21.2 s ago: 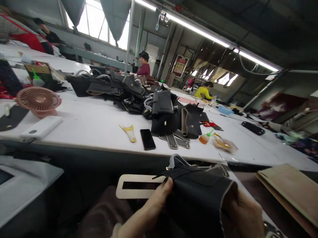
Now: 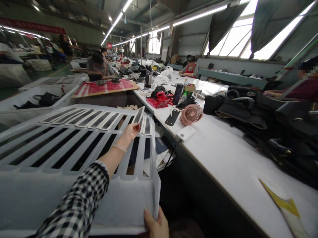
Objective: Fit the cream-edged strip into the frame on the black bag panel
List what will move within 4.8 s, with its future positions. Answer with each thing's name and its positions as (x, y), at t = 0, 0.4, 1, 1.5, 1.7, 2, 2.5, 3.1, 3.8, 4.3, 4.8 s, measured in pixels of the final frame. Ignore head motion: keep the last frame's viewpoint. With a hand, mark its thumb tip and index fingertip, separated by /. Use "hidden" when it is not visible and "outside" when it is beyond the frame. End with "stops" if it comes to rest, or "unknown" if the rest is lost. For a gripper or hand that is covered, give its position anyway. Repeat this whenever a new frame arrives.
cream-edged dark strip: (139, 117) (127, 114) (143, 93) (245, 201) outside hidden hidden hidden hidden hidden hidden
black fabric panel with label: hidden hidden hidden (209, 184) (234, 205) hidden hidden hidden hidden hidden hidden
left hand: (132, 119)/(134, 120) (123, 116)/(126, 116) (137, 106)/(136, 105) outside/(233, 236) outside unknown

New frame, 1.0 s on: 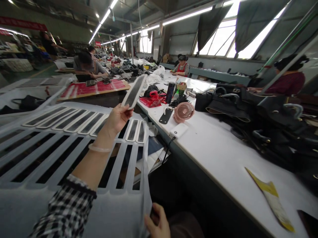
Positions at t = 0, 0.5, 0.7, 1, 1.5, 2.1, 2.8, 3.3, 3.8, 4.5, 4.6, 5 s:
cream-edged dark strip: (134, 93) (231, 187) (269, 215) hidden hidden hidden hidden hidden hidden hidden hidden hidden
black fabric panel with label: hidden (200, 176) (222, 193) outside hidden hidden hidden hidden hidden hidden hidden hidden
left hand: (129, 106)/(129, 105) (217, 233)/(222, 220) outside outside outside outside outside outside unknown

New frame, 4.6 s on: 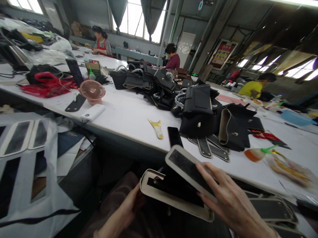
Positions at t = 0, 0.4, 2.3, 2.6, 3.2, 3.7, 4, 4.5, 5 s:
black leather bag: (173, 214) (173, 215) (170, 211) (168, 208) (167, 207) (166, 206) (166, 208) (167, 210) (167, 212)
cream-edged dark strip: (191, 172) (187, 170) (176, 195) (176, 188) (177, 189) (176, 191) (176, 191) (178, 192) (180, 192)
left hand: (141, 183)/(147, 186) (140, 180)/(144, 181) (148, 173)/(160, 180) (148, 172)/(159, 177) (145, 172)/(155, 178) (146, 172)/(157, 180) (145, 172)/(158, 179) (141, 172)/(155, 180) (142, 173)/(154, 180)
right hand: (205, 189)/(195, 167) (199, 185)/(192, 165) (182, 207)/(167, 192) (176, 196)/(167, 185) (163, 194)/(155, 183) (161, 200)/(151, 189) (161, 196)/(151, 187) stops

